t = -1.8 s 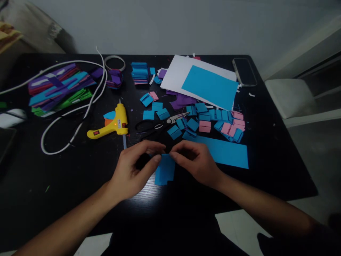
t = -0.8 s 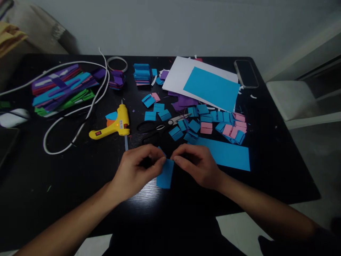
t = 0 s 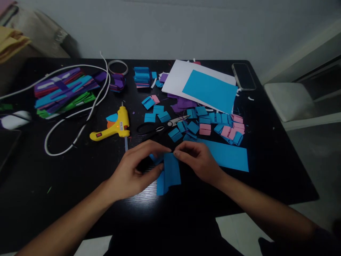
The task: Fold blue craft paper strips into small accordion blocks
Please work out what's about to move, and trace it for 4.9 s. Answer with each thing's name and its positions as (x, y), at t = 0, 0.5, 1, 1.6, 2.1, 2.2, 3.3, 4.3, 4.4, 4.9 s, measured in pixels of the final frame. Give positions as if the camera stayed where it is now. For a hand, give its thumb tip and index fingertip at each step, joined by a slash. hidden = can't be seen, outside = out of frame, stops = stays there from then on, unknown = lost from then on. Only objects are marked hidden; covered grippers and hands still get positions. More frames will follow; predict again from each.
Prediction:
narrow creased blue paper strip: (169, 171) (167, 169) (166, 159) (165, 157) (165, 168) (165, 169) (167, 170) (171, 177) stops
left hand: (161, 164)/(170, 152) (156, 166)/(168, 156) (160, 154)/(157, 145) (164, 156)/(164, 150) (163, 157)/(166, 157) (163, 157)/(166, 157) (164, 152)/(161, 150) (164, 162)/(169, 155) stops
right hand: (172, 152)/(173, 158) (170, 152)/(171, 158) (170, 157)/(172, 149) (170, 157)/(168, 150) (170, 158)/(170, 158) (169, 159)/(171, 158) (170, 167)/(164, 157) (170, 158)/(175, 152) (171, 157)/(175, 152) (170, 157)/(170, 152)

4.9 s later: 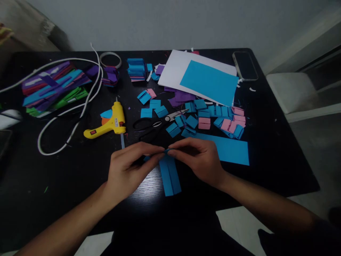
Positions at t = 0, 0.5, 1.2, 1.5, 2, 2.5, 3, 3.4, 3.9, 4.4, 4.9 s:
narrow creased blue paper strip: (169, 173) (171, 176) (172, 179) (173, 180) (172, 177) (171, 179) (172, 177) (172, 179) (173, 178) (175, 181) (174, 177)
left hand: (162, 156)/(164, 150) (161, 156)/(162, 154) (161, 155)/(164, 158) (161, 155)/(164, 158) (159, 156)/(161, 152) (159, 157)/(162, 155) (161, 155)/(161, 154) (163, 160)/(160, 157) (164, 162)/(164, 160) (161, 165)/(160, 169) (162, 164)/(161, 167)
right hand: (167, 153)/(168, 148) (167, 153)/(167, 150) (165, 156)/(167, 152) (166, 156)/(168, 152) (166, 154)/(169, 150) (164, 164)/(169, 154) (167, 160)/(168, 150) (170, 162)/(168, 153) (165, 164)/(178, 170) (166, 165)/(179, 172) (165, 162)/(179, 168)

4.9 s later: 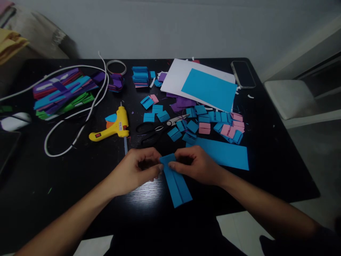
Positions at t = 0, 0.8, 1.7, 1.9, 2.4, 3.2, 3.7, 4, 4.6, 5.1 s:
narrow creased blue paper strip: (175, 181) (173, 167) (169, 176) (167, 175) (162, 165) (161, 148) (158, 147) (158, 147) (160, 147) (164, 153)
left hand: (163, 168)/(163, 170) (158, 158)/(163, 145) (160, 158)/(161, 154) (160, 156)/(160, 150) (159, 156)/(164, 150) (160, 150)/(159, 158) (154, 141)/(146, 147) (155, 142)/(149, 147) (156, 145)/(145, 137) (161, 152)/(157, 142)
right hand: (167, 166)/(180, 172) (170, 160)/(172, 147) (170, 160)/(170, 153) (173, 155)/(168, 149) (172, 156)/(168, 148) (169, 160)/(168, 145) (172, 158)/(169, 144) (172, 155)/(169, 143) (171, 161)/(169, 145) (169, 164)/(168, 157)

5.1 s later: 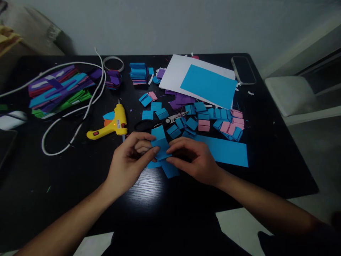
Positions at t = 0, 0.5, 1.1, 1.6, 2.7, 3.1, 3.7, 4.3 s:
narrow creased blue paper strip: (163, 151) (165, 151) (167, 163) (168, 170) (166, 161) (167, 163) stops
left hand: (159, 149)/(155, 140) (156, 151)/(157, 146) (162, 156)/(158, 141) (157, 153)/(163, 157) (161, 156)/(163, 155) (161, 157)/(166, 153) (161, 157)/(165, 154) (160, 160)/(165, 157)
right hand: (168, 162)/(167, 155) (167, 162)/(169, 142) (167, 159)/(170, 155) (176, 151)/(170, 154) (172, 154)/(168, 152) (169, 157)/(168, 151) stops

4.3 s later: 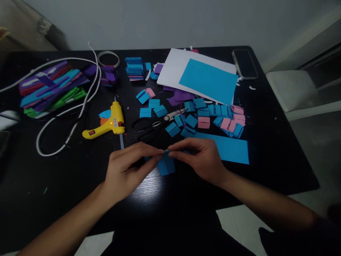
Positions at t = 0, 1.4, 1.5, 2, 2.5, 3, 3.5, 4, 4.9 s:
narrow creased blue paper strip: (167, 163) (166, 164) (166, 164) (164, 168) (166, 173) stops
left hand: (158, 159)/(164, 156) (160, 156)/(161, 151) (160, 156)/(160, 153) (161, 156)/(160, 154) (162, 161)/(163, 156) (163, 162)/(165, 149) (161, 160)/(161, 147) stops
right hand: (167, 156)/(168, 149) (167, 156)/(170, 150) (167, 156)/(170, 150) (166, 160)/(167, 148) (167, 164)/(165, 152) (169, 165)/(165, 154) (172, 164)/(168, 152) (166, 165)/(166, 155) (165, 163)/(167, 152)

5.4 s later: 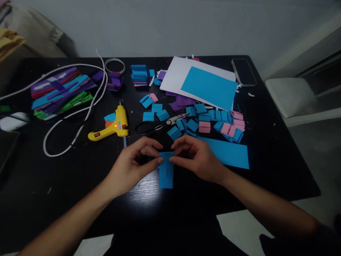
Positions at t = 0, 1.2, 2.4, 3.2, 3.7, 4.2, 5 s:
narrow creased blue paper strip: (166, 170) (167, 158) (174, 153) (166, 153) (165, 158) (168, 156) (171, 172)
left hand: (163, 159)/(161, 149) (159, 150)/(158, 155) (131, 130)/(132, 125) (160, 150)/(161, 150) (161, 155)/(160, 153) (161, 158)/(161, 151) (163, 158)/(165, 151)
right hand: (168, 162)/(172, 150) (168, 160)/(167, 145) (174, 150)/(174, 138) (169, 160)/(167, 150) (169, 159)/(167, 153) (168, 158)/(168, 155) (167, 160)/(170, 159)

